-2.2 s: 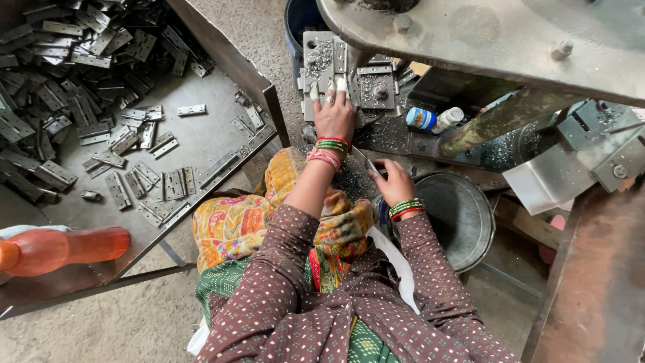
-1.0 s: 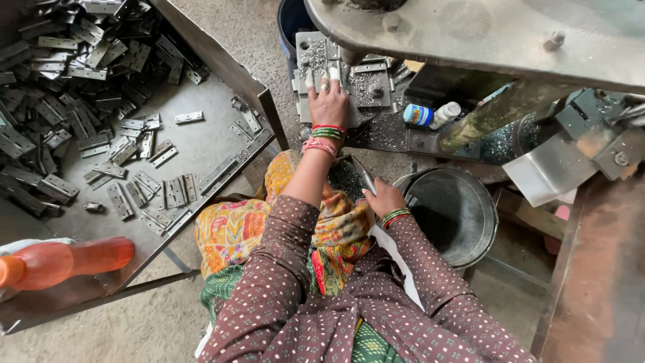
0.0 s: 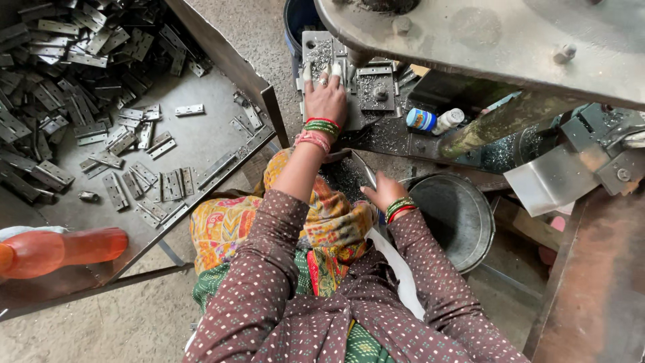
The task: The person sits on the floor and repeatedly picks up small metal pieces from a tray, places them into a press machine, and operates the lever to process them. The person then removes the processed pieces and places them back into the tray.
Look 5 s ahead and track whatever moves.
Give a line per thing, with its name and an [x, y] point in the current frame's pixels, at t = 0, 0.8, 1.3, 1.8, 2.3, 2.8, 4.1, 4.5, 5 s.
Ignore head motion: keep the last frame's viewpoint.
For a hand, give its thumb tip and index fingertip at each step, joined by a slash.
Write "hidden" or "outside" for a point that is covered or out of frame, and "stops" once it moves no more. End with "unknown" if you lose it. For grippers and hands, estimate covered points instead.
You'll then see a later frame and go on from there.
metal press lever handle: [368, 174] [361, 183] [363, 165] [364, 165] [363, 163] [361, 162] [368, 164] [365, 181] [365, 181]
small steel hinge: [338, 71] [337, 65] [346, 98] [349, 117] [333, 96] [337, 101] [340, 82] [340, 77] [340, 63]
left hand: [339, 93]/[339, 90] [336, 86]/[337, 85] [341, 125]/[339, 119] [340, 120]/[339, 115] [328, 110]/[326, 103] [344, 120]/[325, 100] [347, 101]/[346, 99] [343, 106]/[342, 105] [341, 94]/[341, 92]
right hand: [360, 189]/[376, 178] [356, 192]/[368, 188] [367, 167]/[380, 154] [372, 166]/[384, 156] [370, 169]/[380, 160] [371, 170]/[380, 162] [360, 185]/[381, 171] [362, 194]/[375, 192] [360, 189]/[374, 185]

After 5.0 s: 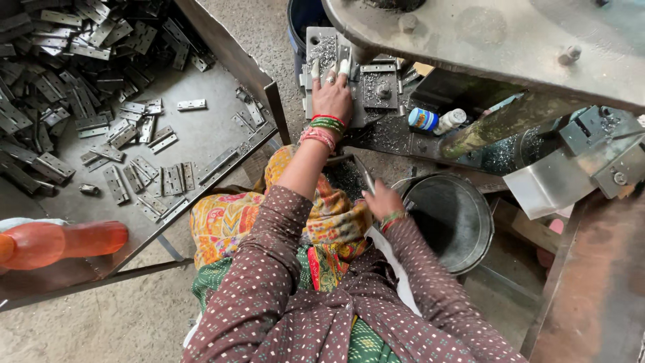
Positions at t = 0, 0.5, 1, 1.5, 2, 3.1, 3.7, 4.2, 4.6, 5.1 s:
metal press lever handle: [367, 179] [387, 162] [395, 156] [399, 156] [398, 157] [397, 160] [397, 161] [398, 161] [392, 162] [377, 161]
small steel hinge: hidden hidden [185, 174] [185, 174] [192, 173] [201, 170] [213, 168] [212, 169] [206, 157] [338, 100]
left hand: [345, 92]/[345, 90] [313, 130]/[313, 112] [187, 178]/[182, 176] [196, 184]/[182, 177] [194, 180]/[185, 174] [203, 178]/[199, 174] [223, 175]/[210, 169] [210, 173]/[206, 169] [210, 159]/[194, 148] [330, 115]/[326, 101]
right hand: [362, 188]/[375, 184] [380, 171]/[393, 157] [397, 165]/[409, 151] [400, 164]/[413, 153] [398, 165]/[409, 156] [397, 168]/[409, 159] [396, 169]/[408, 161] [395, 169]/[408, 162] [389, 173]/[402, 169] [374, 176]/[393, 171]

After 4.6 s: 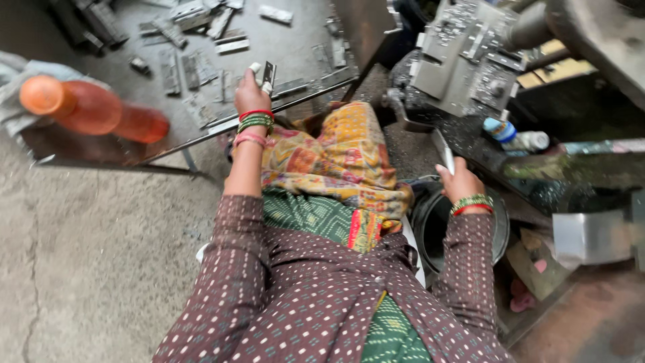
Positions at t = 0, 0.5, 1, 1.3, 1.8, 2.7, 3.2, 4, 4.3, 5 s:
metal press lever handle: [445, 155] [429, 149] [425, 151] [424, 149] [426, 148] [420, 155] [423, 156] [423, 152] [417, 163] [425, 149]
small steel hinge: [267, 77] [438, 73] [441, 93] [442, 84] [446, 65] [448, 62] [449, 57] [450, 48] [453, 46] [452, 77]
left hand: [266, 80]/[255, 61] [417, 85]/[420, 68] [420, 120]/[419, 106] [432, 108]/[432, 98] [434, 86]/[436, 78] [436, 85]/[432, 84] [437, 78]/[436, 80] [440, 69]/[440, 63] [442, 69]/[439, 69] [431, 109]/[426, 93]
right hand: [439, 166]/[451, 166] [421, 163]/[439, 164] [415, 161]/[432, 163] [416, 162]/[432, 163] [419, 160]/[434, 164] [412, 165]/[424, 169] [411, 167]/[427, 170] [412, 166]/[429, 168] [410, 169]/[420, 171] [414, 162]/[432, 162]

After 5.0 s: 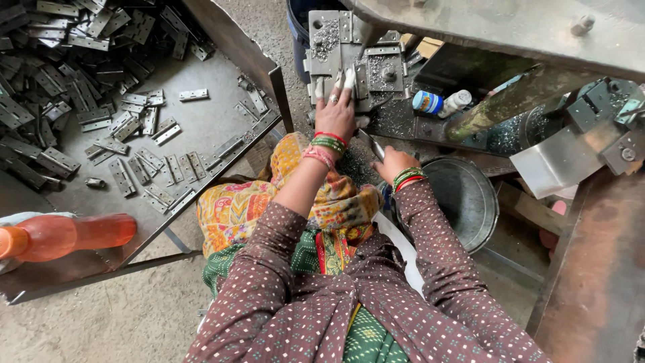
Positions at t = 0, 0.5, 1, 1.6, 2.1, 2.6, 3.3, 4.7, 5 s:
metal press lever handle: [376, 148] [374, 147] [372, 147] [373, 148] [374, 149] [374, 156] [372, 161] [381, 163] [393, 142]
small steel hinge: [359, 81] [359, 97] [346, 77] [356, 74] [347, 71] [346, 68] [346, 59] [346, 45] [346, 45]
left hand: [358, 114]/[349, 103] [353, 104]/[356, 96] [337, 100]/[331, 79] [358, 99]/[354, 95] [350, 91]/[348, 86] [352, 90]/[350, 87] [350, 90]/[348, 89] [348, 91]/[346, 82] [238, 153]/[223, 142]
right hand: [371, 164]/[389, 158] [370, 163]/[388, 155] [369, 163]/[386, 156] [369, 165]/[386, 158] [369, 166]/[386, 161] [367, 170]/[383, 165] [364, 177]/[382, 166] [369, 175]/[387, 163] [389, 160]/[408, 153]

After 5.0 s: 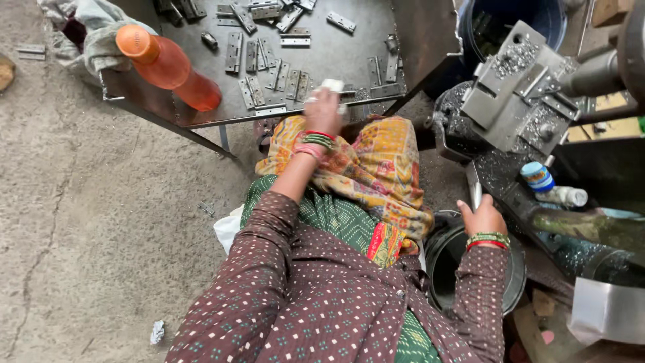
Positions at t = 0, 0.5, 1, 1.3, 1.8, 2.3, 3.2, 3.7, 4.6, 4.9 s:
metal press lever handle: [475, 189] [481, 195] [482, 195] [479, 194] [479, 193] [480, 196] [455, 186] [452, 184] [441, 192] [443, 193]
small steel hinge: hidden hidden hidden hidden [274, 84] [281, 93] [489, 110] [488, 110] [493, 100] [499, 91]
left hand: [341, 103]/[338, 84] [286, 64]/[300, 56] [270, 80]/[276, 65] [284, 77]/[284, 61] [270, 71]/[278, 63] [278, 76]/[280, 70] [478, 134]/[465, 111] [478, 132]/[476, 127] [481, 120]/[480, 116] [493, 109]/[489, 105]
right hand: [460, 202]/[481, 207] [467, 210]/[488, 215] [466, 209]/[489, 211] [466, 208]/[488, 211] [464, 207]/[488, 211] [467, 210]/[489, 215] [441, 199]/[461, 202] [436, 198]/[460, 198] [430, 202]/[446, 202] [434, 198]/[446, 202]

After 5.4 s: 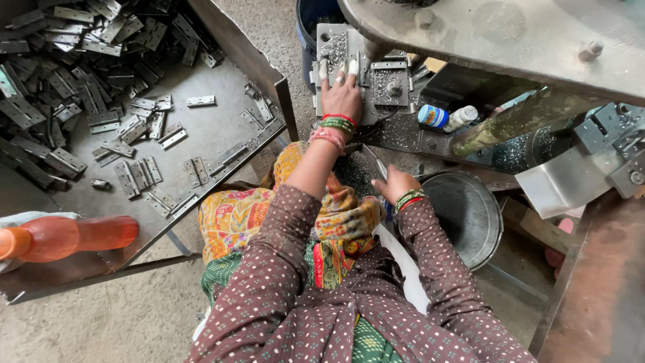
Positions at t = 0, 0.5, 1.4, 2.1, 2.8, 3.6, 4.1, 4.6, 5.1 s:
metal press lever handle: [379, 165] [375, 172] [377, 160] [378, 165] [375, 158] [377, 161] [376, 164] [376, 172] [372, 176]
small steel hinge: [354, 70] [353, 62] [352, 57] [352, 61] [360, 96] [350, 109] [351, 83] [352, 80] [352, 70]
left hand: [353, 92]/[353, 91] [350, 85]/[352, 86] [349, 85]/[350, 86] [351, 82]/[351, 84] [344, 111]/[345, 95] [354, 137]/[349, 123] [354, 104]/[352, 96] [354, 103]/[354, 97] [353, 98]/[352, 97]
right hand: [372, 184]/[389, 179] [372, 186]/[385, 180] [372, 179]/[389, 171] [371, 177]/[390, 173] [372, 171]/[383, 161] [374, 172]/[387, 164] [371, 178]/[387, 171] [368, 187]/[385, 180] [368, 190]/[380, 182]

